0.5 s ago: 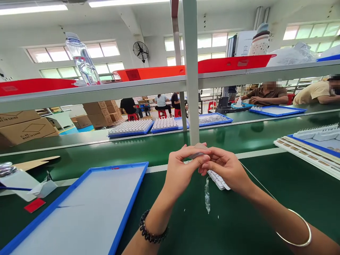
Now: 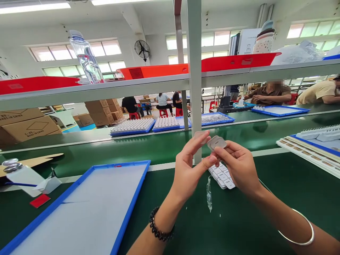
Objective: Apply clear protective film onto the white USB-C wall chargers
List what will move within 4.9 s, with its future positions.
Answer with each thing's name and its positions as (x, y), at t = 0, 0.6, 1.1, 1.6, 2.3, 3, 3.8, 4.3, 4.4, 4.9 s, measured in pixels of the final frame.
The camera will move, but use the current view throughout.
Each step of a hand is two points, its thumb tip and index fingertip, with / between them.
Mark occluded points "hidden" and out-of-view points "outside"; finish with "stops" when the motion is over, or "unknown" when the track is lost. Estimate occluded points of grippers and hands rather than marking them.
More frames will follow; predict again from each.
stack of small white cover labels: (216, 143) (224, 140) (214, 147) (190, 140) (198, 142) (198, 143) (197, 148) (175, 137) (176, 137) (179, 139)
white USB-C wall charger: hidden hidden (305, 184) (305, 184) (270, 177) (198, 162) (199, 162) (172, 155) (172, 157) (177, 160)
white square cover label with logo: hidden hidden hidden hidden hidden hidden (208, 144) (198, 151) (195, 154) (194, 157)
left hand: (219, 158)/(213, 135) (213, 153)/(216, 143) (222, 159)/(229, 153) (196, 142)/(201, 143) (212, 156)/(213, 149) (215, 172)/(217, 159) (197, 156)/(210, 147) (189, 149)/(189, 144) (191, 150)/(191, 145) (195, 150)/(195, 147)
right hand: (214, 149)/(213, 152) (222, 145)/(220, 145) (212, 154)/(211, 152) (198, 155)/(195, 146) (269, 178)/(274, 178) (203, 142)/(208, 146) (210, 144)/(207, 141) (198, 155)/(202, 159) (195, 157)/(198, 162) (197, 157)/(199, 166)

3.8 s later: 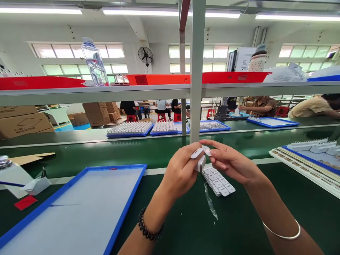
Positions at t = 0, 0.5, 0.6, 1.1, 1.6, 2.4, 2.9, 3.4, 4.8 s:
stack of small white cover labels: (197, 153) (175, 141) (177, 142) (180, 144) (184, 145) (185, 145) (186, 145) (190, 145) (190, 143)
white USB-C wall charger: (201, 164) (179, 156) (179, 158) (183, 161) (188, 165) (188, 165) (189, 164) stops
white square cover label with logo: (207, 150) (197, 156) (195, 158) (194, 162) stops
left hand: (196, 161)/(208, 153) (188, 154)/(189, 149) (190, 155)/(191, 151) (194, 155)/(194, 153) (196, 158)/(199, 154) (196, 157)/(199, 155) (194, 157)/(200, 154) (196, 158)/(204, 154) (206, 163)/(207, 156)
right hand: (209, 150)/(205, 148) (197, 160)/(201, 164) (195, 162)/(197, 167) (196, 161)/(198, 170) (197, 163)/(204, 175) (199, 161)/(205, 175) (198, 160)/(205, 173) (199, 160)/(210, 176) (212, 149)/(208, 170)

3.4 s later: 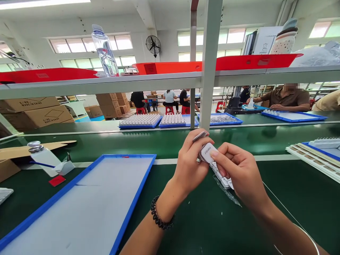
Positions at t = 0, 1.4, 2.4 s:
stack of small white cover labels: (200, 136) (201, 134) (209, 143)
white USB-C wall charger: (206, 153) (205, 153) (221, 164)
white square cover label with logo: (209, 153) (206, 152) (222, 162)
left hand: (207, 149)/(215, 145) (217, 155)/(219, 147) (218, 162)/(228, 160)
right hand: (210, 151)/(221, 167) (224, 140)/(219, 162) (216, 165)/(215, 137)

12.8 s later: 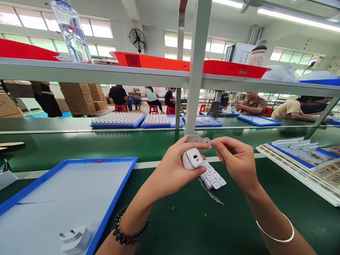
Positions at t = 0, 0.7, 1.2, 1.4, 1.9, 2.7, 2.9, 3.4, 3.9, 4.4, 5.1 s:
stack of small white cover labels: (193, 139) (195, 139) (198, 141) (198, 141) (198, 141) (200, 144) (201, 144) (197, 141) (196, 141) (206, 148) (205, 146)
white USB-C wall charger: (192, 159) (195, 158) (197, 160) (196, 161) (197, 161) (198, 163) (198, 163) (196, 160) (195, 160) (203, 168) (200, 167)
white square cover label with logo: (207, 142) (207, 151) (200, 159) (199, 160) (199, 160) (199, 162) (200, 162) (198, 159) (196, 159) (204, 167) (202, 167)
left hand: (207, 169)/(212, 149) (192, 157)/(206, 145) (194, 158)/(209, 146) (193, 158)/(209, 147) (191, 159)/(209, 148) (192, 160)/(212, 150) (194, 159)/(212, 150) (200, 159)/(211, 148) (207, 160)/(215, 149) (211, 172)/(228, 158) (214, 172)/(228, 154)
right hand: (212, 143)/(209, 148) (211, 153)/(210, 152) (203, 156)/(206, 162) (203, 157)/(206, 163) (202, 158)/(206, 164) (200, 158)/(207, 165) (199, 158)/(209, 167) (197, 154)/(209, 165) (201, 150)/(196, 146) (194, 168)/(195, 150) (211, 150)/(195, 146)

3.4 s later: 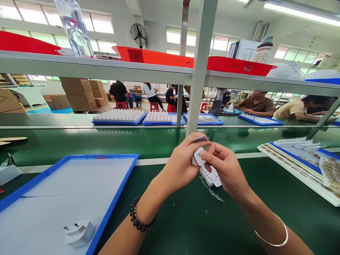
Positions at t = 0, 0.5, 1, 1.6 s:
stack of small white cover labels: (200, 139) (199, 138) (209, 145) (208, 144)
white USB-C wall charger: (198, 157) (197, 157) (206, 165) (203, 165)
white square cover label with logo: (200, 157) (199, 156) (208, 165) (205, 164)
left hand: (203, 156)/(214, 145) (210, 158)/(218, 146) (214, 169)/(232, 155) (216, 170)/(232, 152)
right hand: (200, 152)/(212, 163) (204, 148)/(199, 144) (197, 165)/(198, 147) (215, 148)/(198, 143)

